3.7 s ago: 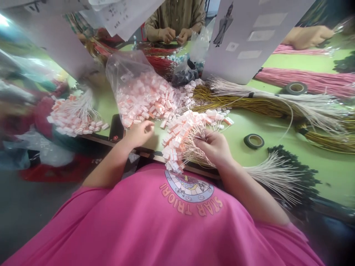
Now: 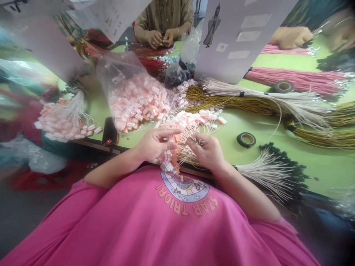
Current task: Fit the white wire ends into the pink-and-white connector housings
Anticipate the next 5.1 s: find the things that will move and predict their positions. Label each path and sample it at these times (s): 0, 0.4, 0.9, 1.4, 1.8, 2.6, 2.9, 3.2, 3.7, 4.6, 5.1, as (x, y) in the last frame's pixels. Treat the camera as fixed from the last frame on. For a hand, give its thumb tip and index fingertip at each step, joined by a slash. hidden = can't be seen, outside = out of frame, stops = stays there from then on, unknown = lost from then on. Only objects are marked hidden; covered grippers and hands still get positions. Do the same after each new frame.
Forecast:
pink-and-white connector housing: (177, 138) (176, 141) (180, 143) (179, 145) hidden hidden hidden hidden hidden hidden hidden
pink-and-white connector housing: hidden hidden hidden hidden hidden (144, 121) (174, 141) (178, 139) (181, 141) (180, 141) hidden
left hand: (179, 147)/(180, 134) (181, 146)/(181, 139) (182, 147)/(184, 141) (183, 149)/(185, 145) (168, 142)/(172, 136) (144, 124)/(146, 122) (177, 145)/(179, 137) (181, 141)/(183, 136) (180, 143)/(184, 143) (182, 143)/(185, 143) (149, 129)/(146, 127)

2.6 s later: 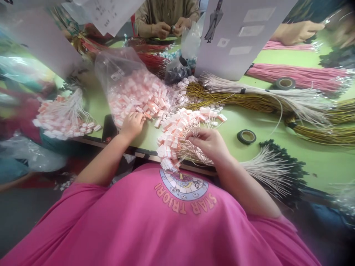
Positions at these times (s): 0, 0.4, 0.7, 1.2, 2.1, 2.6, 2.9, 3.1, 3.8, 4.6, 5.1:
pink-and-white connector housing: (144, 118) (174, 138) (178, 136) (181, 137) (180, 138) hidden hidden hidden hidden hidden hidden
pink-and-white connector housing: hidden hidden hidden hidden hidden hidden (148, 125) (154, 126) (178, 137) (180, 139) (182, 140)
left hand: (144, 121)/(146, 119) (178, 141)/(179, 134) (181, 138)/(183, 133) (180, 140)/(184, 140) (182, 139)/(185, 140) (149, 126)/(146, 124) (151, 128)/(150, 125) (156, 131)/(155, 127) (180, 139)/(183, 136) (183, 143)/(185, 138) (183, 144)/(186, 140)
right hand: (188, 138)/(188, 140) (186, 137)/(189, 143) (186, 135)/(191, 144) (185, 137)/(188, 145) (186, 137)/(188, 144) (188, 137)/(190, 141) (188, 138)/(188, 142) (186, 140)/(189, 142) (187, 139)/(187, 144) (186, 140)/(190, 146) (187, 141)/(192, 147)

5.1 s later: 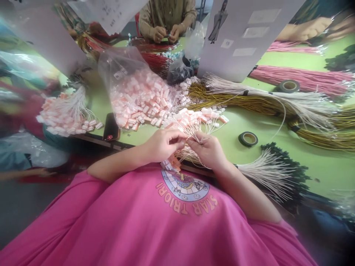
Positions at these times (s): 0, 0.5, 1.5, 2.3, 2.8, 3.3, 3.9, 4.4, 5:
pink-and-white connector housing: hidden hidden hidden hidden hidden (156, 119) (165, 135) (170, 136) (175, 137)
left hand: (184, 144)/(187, 140) (149, 121)/(151, 118) (183, 137)/(188, 131) (185, 140)/(189, 135) (162, 126)/(164, 122) (159, 123)/(158, 120) (169, 141)/(170, 129) (172, 140)/(173, 129) (178, 141)/(181, 132)
right hand: (188, 141)/(192, 148) (190, 138)/(187, 136) (190, 138)/(191, 142) (190, 138)/(192, 143) (190, 136)/(188, 138) (193, 137)/(189, 137) (192, 139)/(188, 142) (188, 139)/(184, 140) (190, 140)/(180, 130)

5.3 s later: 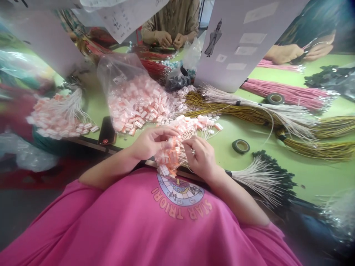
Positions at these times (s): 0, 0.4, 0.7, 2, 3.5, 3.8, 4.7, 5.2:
left hand: (176, 145)/(179, 139) (177, 147)/(178, 140) (177, 148)/(178, 140) (153, 126)/(155, 122) (179, 153)/(180, 139) (177, 148)/(180, 141) (178, 150)/(180, 146) (141, 128)/(140, 126)

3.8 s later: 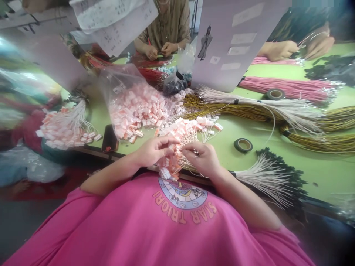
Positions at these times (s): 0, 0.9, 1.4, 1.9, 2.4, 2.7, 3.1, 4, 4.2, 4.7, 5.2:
pink-and-white connector housing: hidden hidden hidden hidden hidden hidden hidden hidden hidden (165, 147) (173, 148)
left hand: (176, 150)/(178, 143) (177, 152)/(179, 148) (142, 133)/(140, 131) (169, 153)/(169, 144) (174, 152)/(175, 146) (177, 155)/(178, 150) (172, 152)/(174, 147) (144, 133)/(145, 132) (143, 134)/(146, 134) (164, 144)/(168, 140) (177, 147)/(180, 145)
right hand: (184, 150)/(179, 152) (181, 151)/(177, 153) (186, 152)/(184, 151) (184, 149)/(181, 151) (187, 150)/(183, 155) (183, 153)/(179, 156) (182, 152)/(181, 154) (185, 152)/(185, 155) stops

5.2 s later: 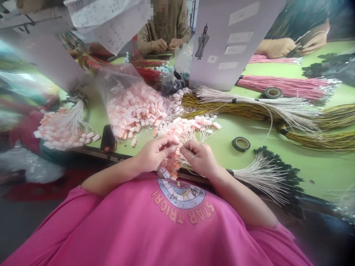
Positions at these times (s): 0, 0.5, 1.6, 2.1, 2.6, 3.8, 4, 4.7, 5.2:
pink-and-white connector housing: (134, 143) (134, 143) (149, 145) (169, 147) (170, 148) stops
left hand: (174, 148)/(178, 145) (175, 150)/(177, 151) (153, 147)/(154, 141) (170, 149)/(175, 144) (172, 149)/(175, 143) (171, 152)/(175, 146) stops

